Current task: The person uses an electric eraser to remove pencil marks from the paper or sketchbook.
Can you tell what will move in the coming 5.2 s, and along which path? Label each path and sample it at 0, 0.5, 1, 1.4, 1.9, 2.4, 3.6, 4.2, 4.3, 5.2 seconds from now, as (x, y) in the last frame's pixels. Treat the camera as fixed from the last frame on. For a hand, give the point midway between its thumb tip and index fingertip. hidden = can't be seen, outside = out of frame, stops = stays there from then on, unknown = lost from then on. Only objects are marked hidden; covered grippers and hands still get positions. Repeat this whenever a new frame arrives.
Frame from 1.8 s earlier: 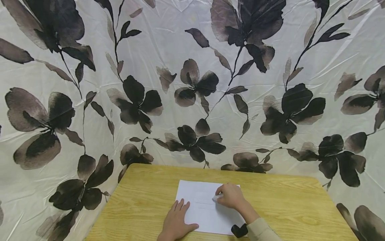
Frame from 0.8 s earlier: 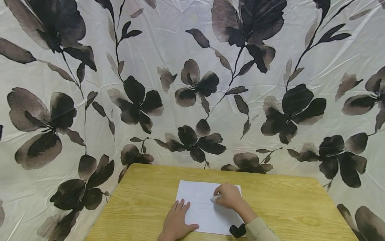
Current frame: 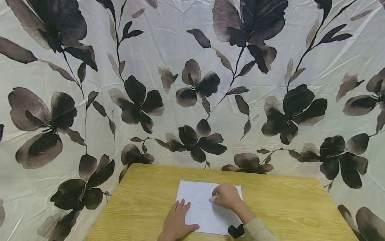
white electric eraser: (215, 197) (213, 198) (212, 198) (212, 197) (211, 197) (210, 197) (205, 197) (204, 197) (205, 196) (209, 197)
right hand: (208, 196) (207, 196) (206, 196) (205, 196) (205, 196) (203, 196) (199, 195) (198, 195) (199, 195) (203, 196)

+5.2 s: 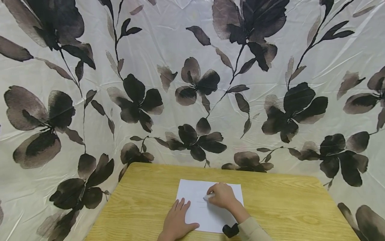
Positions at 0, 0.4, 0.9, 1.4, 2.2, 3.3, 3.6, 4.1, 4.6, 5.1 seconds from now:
white electric eraser: (209, 196) (210, 194) (233, 200) (239, 208) (237, 207) (236, 207) (235, 206) stops
right hand: (203, 195) (204, 193) (225, 200) (231, 206) (230, 206) (229, 205) (228, 205) stops

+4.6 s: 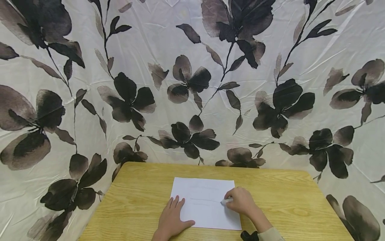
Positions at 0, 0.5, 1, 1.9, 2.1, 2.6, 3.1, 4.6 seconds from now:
white electric eraser: (227, 201) (226, 201) (225, 201) (224, 200) (223, 200) (223, 199) (221, 200) (219, 200)
right hand: (220, 200) (219, 200) (219, 200) (218, 200) (217, 199) (216, 200) (215, 200) (213, 199)

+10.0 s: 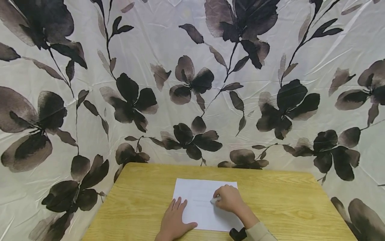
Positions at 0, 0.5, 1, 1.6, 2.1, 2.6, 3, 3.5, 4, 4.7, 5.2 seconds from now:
white electric eraser: (216, 199) (216, 199) (215, 199) (213, 199) (213, 199) (212, 199) (212, 198) (211, 199) stops
right hand: (210, 199) (209, 198) (209, 198) (207, 198) (206, 198) (206, 197) (205, 197) (205, 197) stops

